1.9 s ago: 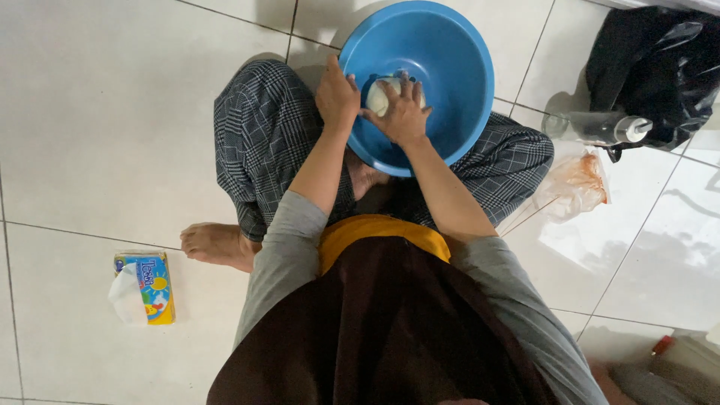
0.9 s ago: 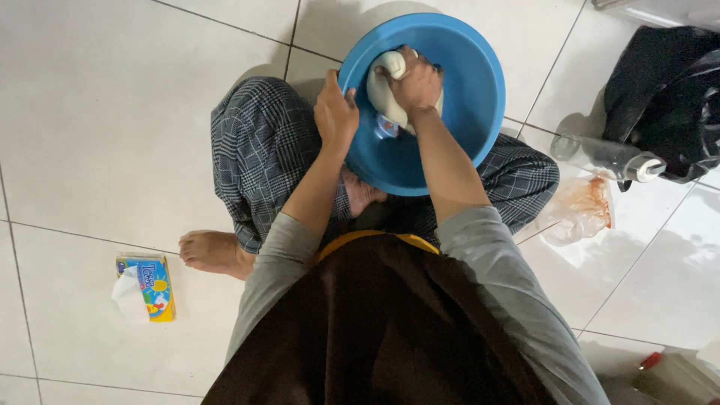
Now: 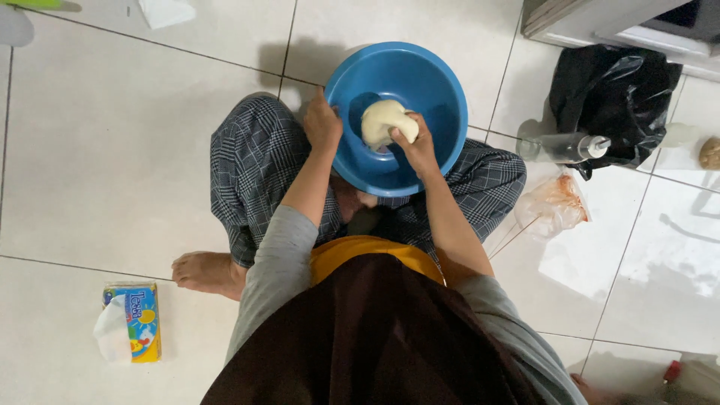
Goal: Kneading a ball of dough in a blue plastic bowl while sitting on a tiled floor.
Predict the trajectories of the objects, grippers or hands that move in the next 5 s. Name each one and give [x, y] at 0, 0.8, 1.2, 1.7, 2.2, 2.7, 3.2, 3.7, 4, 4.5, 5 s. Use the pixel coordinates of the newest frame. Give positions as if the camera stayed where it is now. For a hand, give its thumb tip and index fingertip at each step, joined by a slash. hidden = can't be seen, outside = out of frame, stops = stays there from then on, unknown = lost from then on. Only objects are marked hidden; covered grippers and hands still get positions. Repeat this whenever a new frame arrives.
ball of white dough: [387, 123] [383, 139] [383, 146] [386, 126] [389, 136] [393, 154] [386, 144] [390, 128] [393, 133] [393, 143] [395, 121]
left hand: [332, 106]/[318, 89] [358, 73]/[336, 74] [360, 70]/[338, 76] [358, 81]/[339, 79] [351, 86]/[335, 74] [349, 89]/[330, 76] [349, 89]/[335, 80] [350, 88]/[335, 81] [349, 87]/[336, 77] [345, 81]/[328, 68] [340, 84]/[326, 74]
right hand: [394, 127]/[402, 119] [352, 138]/[366, 125] [358, 149]/[365, 141] [360, 100]/[369, 99] [364, 117]/[369, 105] [377, 180]/[385, 169] [363, 139]/[369, 133] [364, 95]/[375, 93] [367, 107]/[375, 103] [391, 143]/[388, 136] [437, 99]/[436, 102]

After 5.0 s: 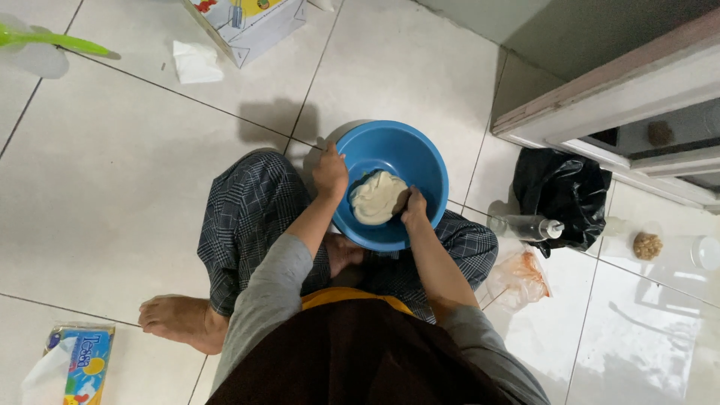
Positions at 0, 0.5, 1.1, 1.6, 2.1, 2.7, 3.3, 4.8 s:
ball of white dough: [378, 198] [373, 192] [364, 213] [375, 210] [366, 194] [375, 184] [366, 204] [374, 201]
right hand: [415, 183]/[413, 187] [391, 152]/[400, 167] [350, 217]/[358, 214] [385, 222]/[383, 217] [377, 183]/[378, 189] [363, 164]/[378, 158] [366, 198]/[370, 187] [361, 180]/[371, 175]

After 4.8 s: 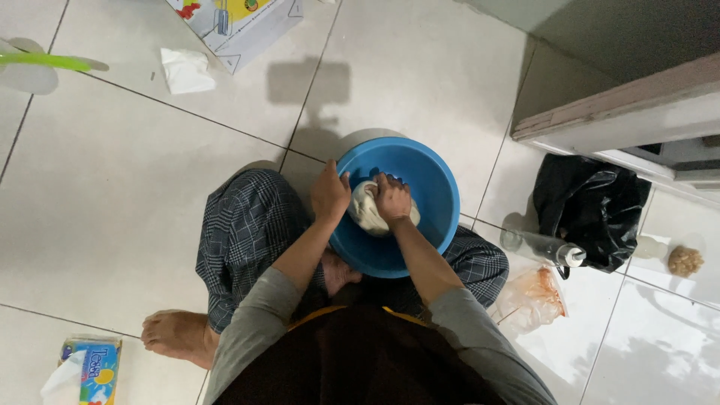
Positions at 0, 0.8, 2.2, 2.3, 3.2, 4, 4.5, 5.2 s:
ball of white dough: [380, 208] [384, 202] [370, 204] [368, 205] [385, 208] [386, 204] [389, 237] [411, 199]
left hand: [343, 172]/[335, 168] [345, 170]/[333, 159] [342, 170]/[332, 163] [346, 164]/[331, 160] [354, 159]/[344, 148] [363, 159]/[351, 145] [359, 159]/[348, 144] [350, 165]/[344, 151]
right hand: [366, 186]/[378, 180] [372, 176]/[383, 176] [376, 177]/[383, 180] [364, 181]/[368, 184] [386, 207]/[404, 186] [363, 187]/[369, 181] [371, 232]/[379, 231] [441, 196]/[428, 196]

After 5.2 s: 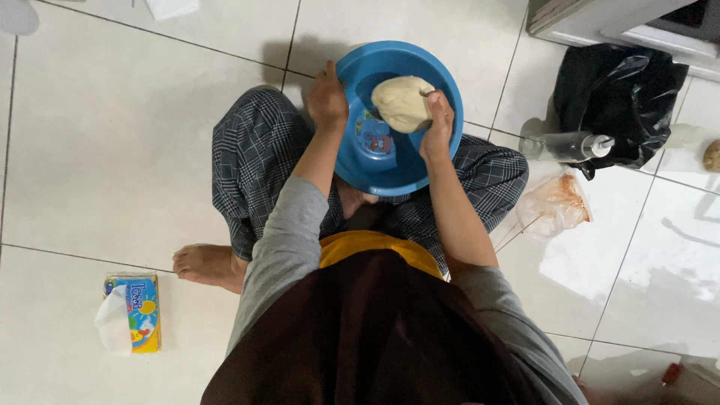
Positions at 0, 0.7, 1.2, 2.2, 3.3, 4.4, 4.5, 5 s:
ball of white dough: [403, 104] [393, 121] [380, 142] [376, 137] [376, 167] [381, 141] stops
blue plastic bowl: [394, 118] [394, 121] [395, 117] [394, 129] stops
left hand: [337, 79]/[328, 63] [339, 85]/[329, 69] [345, 81]/[330, 64] [348, 93]/[334, 80] [342, 87]/[329, 69] stops
right hand: [435, 95]/[422, 99] [420, 105]/[420, 103] [354, 156]/[361, 142] [358, 123]/[368, 111] [371, 165]/[382, 154] [373, 170]/[365, 158] [364, 180]/[361, 166] [396, 96]/[397, 90]

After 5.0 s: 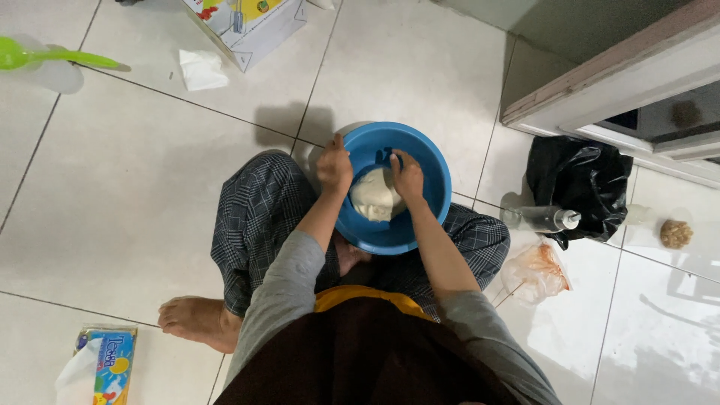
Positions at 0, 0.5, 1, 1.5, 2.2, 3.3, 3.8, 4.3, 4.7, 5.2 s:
ball of white dough: [377, 195] [376, 211] [378, 215] [377, 198] [380, 192] [385, 210] [391, 175] [393, 189] [389, 192] [380, 206]
right hand: [392, 155]/[393, 152] [351, 193]/[376, 193] [350, 214]/[365, 196] [353, 186]/[359, 181] [356, 161]/[363, 167] [390, 187]/[391, 196] [372, 199]/[376, 190] [391, 210]/[392, 211] [403, 158]/[406, 161] [363, 199]/[375, 192]

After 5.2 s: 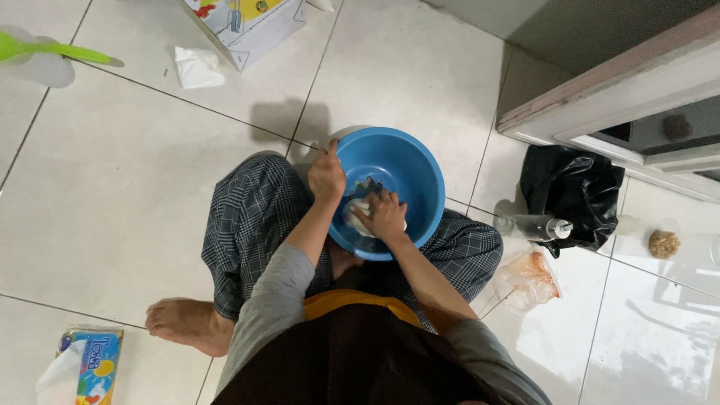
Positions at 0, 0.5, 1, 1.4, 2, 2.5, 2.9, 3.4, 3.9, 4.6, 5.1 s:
ball of white dough: [372, 217] [370, 221] [371, 211] [372, 204] [374, 197] [370, 216] [365, 224] [379, 181] [373, 187] [364, 210] [368, 220]
right hand: [355, 210]/[367, 203] [345, 222]/[350, 206] [347, 186]/[356, 185] [346, 177]/[358, 177] [353, 168]/[364, 172] [356, 198]/[368, 192] [360, 228]/[367, 216] [368, 208]/[363, 196] [372, 192]/[373, 188] [358, 189]/[375, 195] [339, 223]/[354, 204]

